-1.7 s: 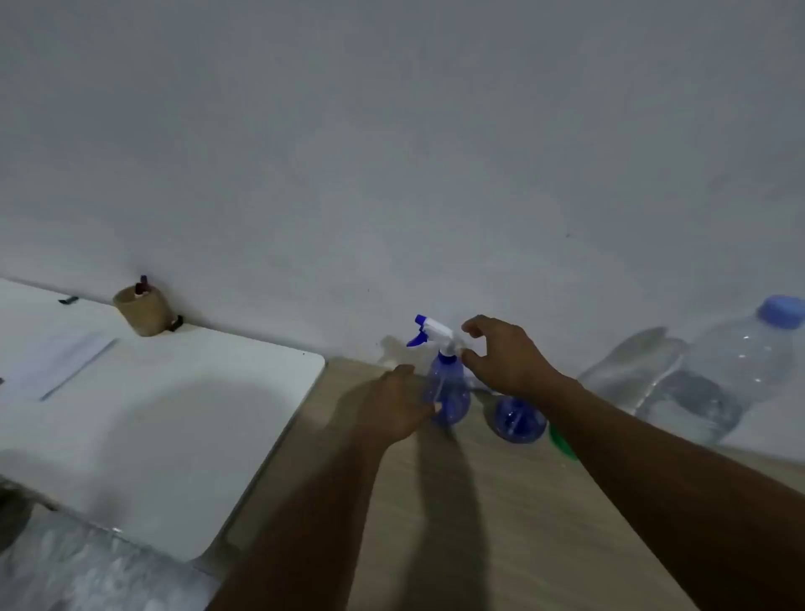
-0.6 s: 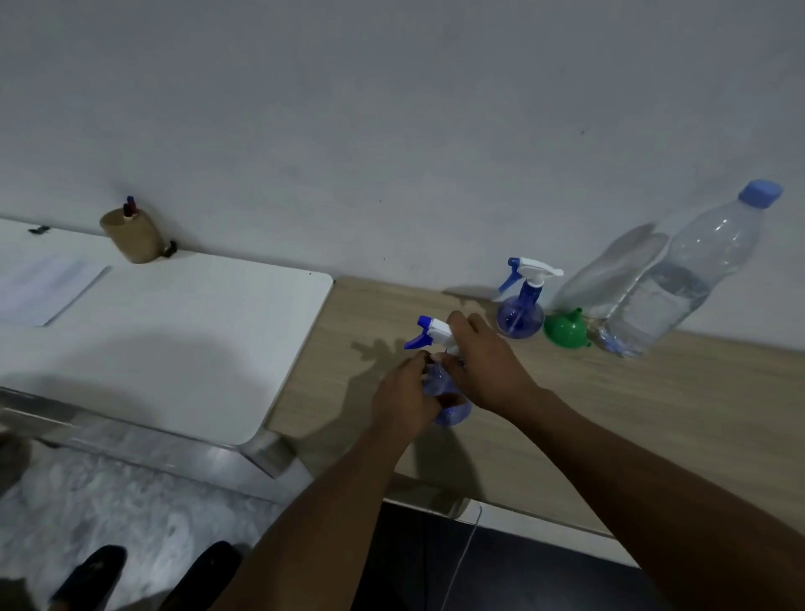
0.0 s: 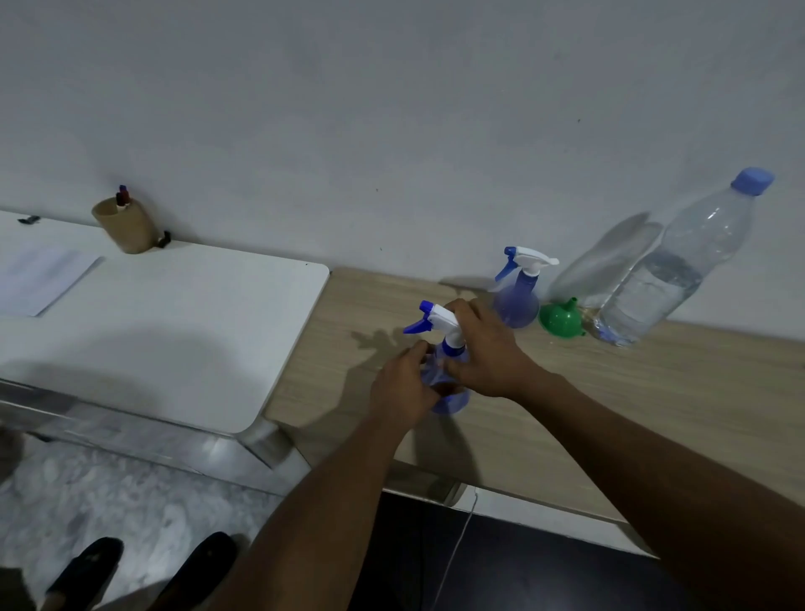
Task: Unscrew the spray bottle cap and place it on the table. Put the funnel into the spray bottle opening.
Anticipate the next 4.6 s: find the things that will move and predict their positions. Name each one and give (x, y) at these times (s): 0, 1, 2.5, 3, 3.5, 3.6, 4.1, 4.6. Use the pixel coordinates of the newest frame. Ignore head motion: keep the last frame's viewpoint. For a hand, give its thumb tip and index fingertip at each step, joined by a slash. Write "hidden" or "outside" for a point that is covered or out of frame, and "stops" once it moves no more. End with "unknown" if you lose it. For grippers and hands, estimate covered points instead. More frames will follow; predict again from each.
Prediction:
tapered blue spray bottle: (445, 384) (448, 384) (454, 380) (452, 380) (456, 374) (458, 371) (461, 363) (461, 363)
white and blue spray nozzle with tube: (441, 317) (446, 318) (546, 223) (524, 350) (502, 422) stops
green plastic funnel: (562, 319) (562, 319) (562, 319) (562, 319) (562, 319) (562, 319) (550, 320) (562, 373)
left hand: (457, 378)/(437, 361) (464, 386)/(439, 361) (470, 394)/(443, 362) (474, 395)/(445, 363) (474, 390)/(447, 357) (476, 387)/(449, 355) (478, 377)/(453, 350) (477, 379)/(453, 347)
right hand: (438, 358)/(445, 317) (436, 354)/(449, 318) (532, 238)/(539, 241) (534, 359)/(525, 342) (511, 434)/(508, 406) (520, 404)/(518, 377) (550, 340)/(555, 313) (554, 364)/(559, 337)

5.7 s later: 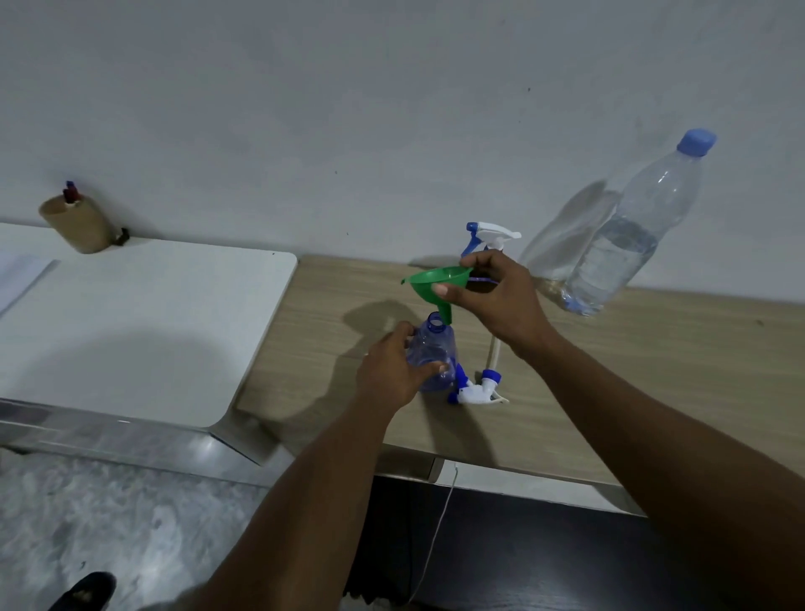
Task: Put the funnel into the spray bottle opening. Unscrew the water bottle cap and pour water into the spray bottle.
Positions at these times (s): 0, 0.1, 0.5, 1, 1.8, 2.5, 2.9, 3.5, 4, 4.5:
green plastic funnel: (439, 286) (440, 290) (439, 295) (440, 304) stops
large clear water bottle: (633, 229) (633, 229) (633, 229) (633, 229) (633, 229) (639, 238) (644, 269) (624, 320) (609, 319) (612, 318)
blue water bottle cap: (697, 141) (697, 141) (697, 141) (697, 141) (697, 141) (697, 145) (700, 180) (684, 214) (701, 218) (713, 217)
left hand: (451, 365)/(424, 339) (452, 365)/(424, 338) (453, 364)/(423, 336) (454, 367)/(425, 336) (456, 354)/(405, 335) (648, 311)/(609, 280) (692, 275)/(622, 223) (669, 319)/(611, 279) (659, 327)/(607, 280) (667, 328)/(610, 282)
right hand: (438, 290)/(461, 271) (440, 299)/(463, 277) (437, 323)/(463, 286) (442, 341)/(465, 288) (558, 278)/(572, 271) (671, 163)/(690, 140) (670, 179)/(694, 173) (654, 212)/(683, 212) (673, 237)/(678, 211) (679, 235)/(719, 221)

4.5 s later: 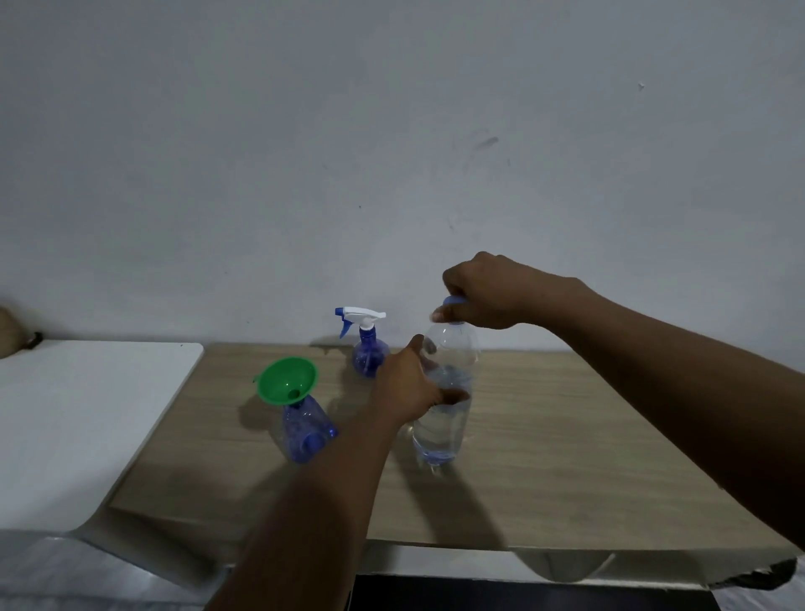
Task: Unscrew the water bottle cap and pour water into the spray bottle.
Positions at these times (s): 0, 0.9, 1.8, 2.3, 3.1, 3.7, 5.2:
large clear water bottle: (445, 383) (446, 386) (439, 384) (413, 363) (395, 378) (398, 385) (410, 385)
blue water bottle cap: (454, 301) (505, 450) (494, 468) stops
left hand: (470, 389)/(436, 352) (472, 403)/(434, 362) (417, 303)/(399, 322) (206, 309)/(208, 328) (316, 430)/(303, 408) (314, 432)/(305, 408) (314, 431)/(306, 402)
right hand: (433, 316)/(465, 303) (505, 468)/(504, 448) (418, 405)/(433, 359) (391, 374)/(415, 336) (380, 394)/(380, 351) (386, 397)/(380, 358) (396, 395)/(384, 356)

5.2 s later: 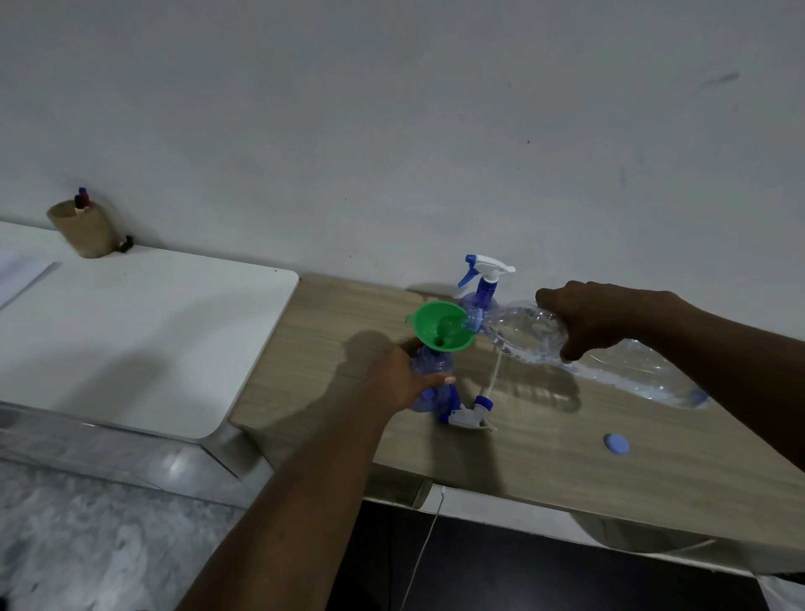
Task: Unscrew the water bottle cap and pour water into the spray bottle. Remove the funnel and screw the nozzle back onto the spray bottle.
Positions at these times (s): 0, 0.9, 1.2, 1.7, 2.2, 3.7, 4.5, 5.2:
white and blue spray nozzle with tube: (467, 417) (467, 417) (467, 417) (467, 417) (467, 417) (467, 417) (467, 417) (462, 397)
green plastic funnel: (443, 326) (443, 326) (443, 326) (443, 326) (443, 326) (501, 355) (509, 429) (508, 429)
large clear water bottle: (579, 350) (581, 351) (580, 349) (566, 334) (580, 324) stops
right hand: (561, 358)/(549, 315) (565, 356)/(551, 314) (562, 355)/(549, 312) (547, 349)/(557, 301) (551, 330)/(594, 306) (501, 374)/(514, 336) (481, 427)/(501, 392) (460, 405)/(462, 385)

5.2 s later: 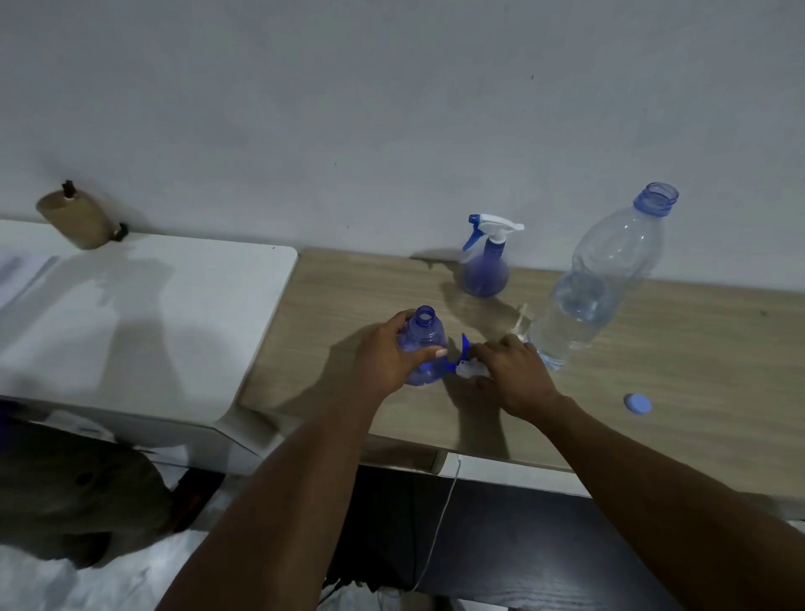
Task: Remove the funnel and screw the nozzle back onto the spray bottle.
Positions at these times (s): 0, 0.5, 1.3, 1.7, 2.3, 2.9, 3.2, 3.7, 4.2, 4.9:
tapered blue spray bottle: (424, 348) (425, 348) (426, 348) (424, 353) (424, 355) (427, 356) (427, 356) (429, 358) (430, 358) (433, 442)
white and blue spray nozzle with tube: (472, 367) (494, 237) (446, 180) (410, 294) (408, 288) (415, 289) (417, 289) (420, 289) (422, 287) (471, 337)
left hand: (445, 353)/(424, 318) (441, 355)/(422, 321) (452, 353)/(428, 318) (442, 351)/(420, 329) (441, 352)/(420, 325) (446, 352)/(424, 328) (442, 351)/(422, 334) (449, 356)/(427, 334) (447, 360)/(428, 326) (450, 417)/(447, 407)
right hand: (470, 375)/(471, 354) (464, 259)/(478, 238) (430, 220)/(436, 189) (408, 317)/(412, 300) (406, 321)/(412, 286) (404, 322)/(421, 288) (406, 323)/(423, 292) (408, 322)/(428, 292) (416, 322)/(430, 293) (458, 324)/(442, 342)

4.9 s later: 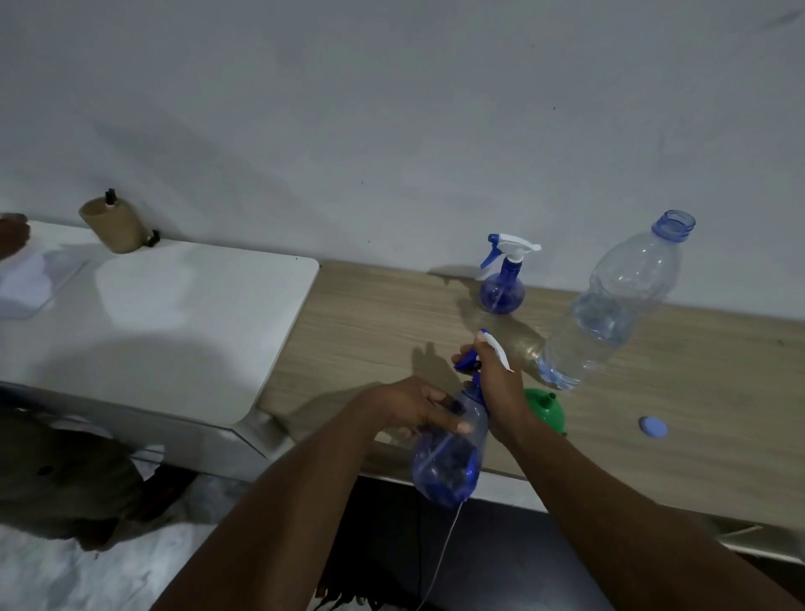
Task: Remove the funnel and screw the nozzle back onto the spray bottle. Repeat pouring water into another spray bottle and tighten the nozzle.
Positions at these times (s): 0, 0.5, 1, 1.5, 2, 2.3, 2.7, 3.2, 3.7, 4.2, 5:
tapered blue spray bottle: (449, 454) (446, 480) (445, 480) (425, 285) (428, 256) (429, 260) stops
white and blue spray nozzle with tube: (491, 350) (477, 371) (471, 367) (426, 213) (422, 199) (422, 205) stops
round blue spray bottle: (502, 291) (502, 291) (502, 291) (502, 291) (502, 291) (502, 291) (502, 291) (480, 317) (439, 378) stops
left hand: (467, 429)/(464, 419) (453, 456)/(451, 444) (452, 454)/(449, 442) (436, 291)/(418, 264) (434, 271)/(420, 253) (429, 279)/(421, 260) (440, 290)/(440, 278) (491, 332)/(471, 294) (446, 395)/(434, 361) (439, 394)/(431, 364) (449, 394)/(434, 368)
right hand: (478, 338)/(462, 354) (464, 361)/(451, 382) (456, 360)/(447, 377) (435, 233)/(440, 224) (437, 212)/(437, 206) (434, 217)/(437, 209) (482, 220)/(494, 207) (492, 284)/(489, 263) (434, 347)/(434, 323) (438, 356)/(432, 329) (431, 362)/(429, 315)

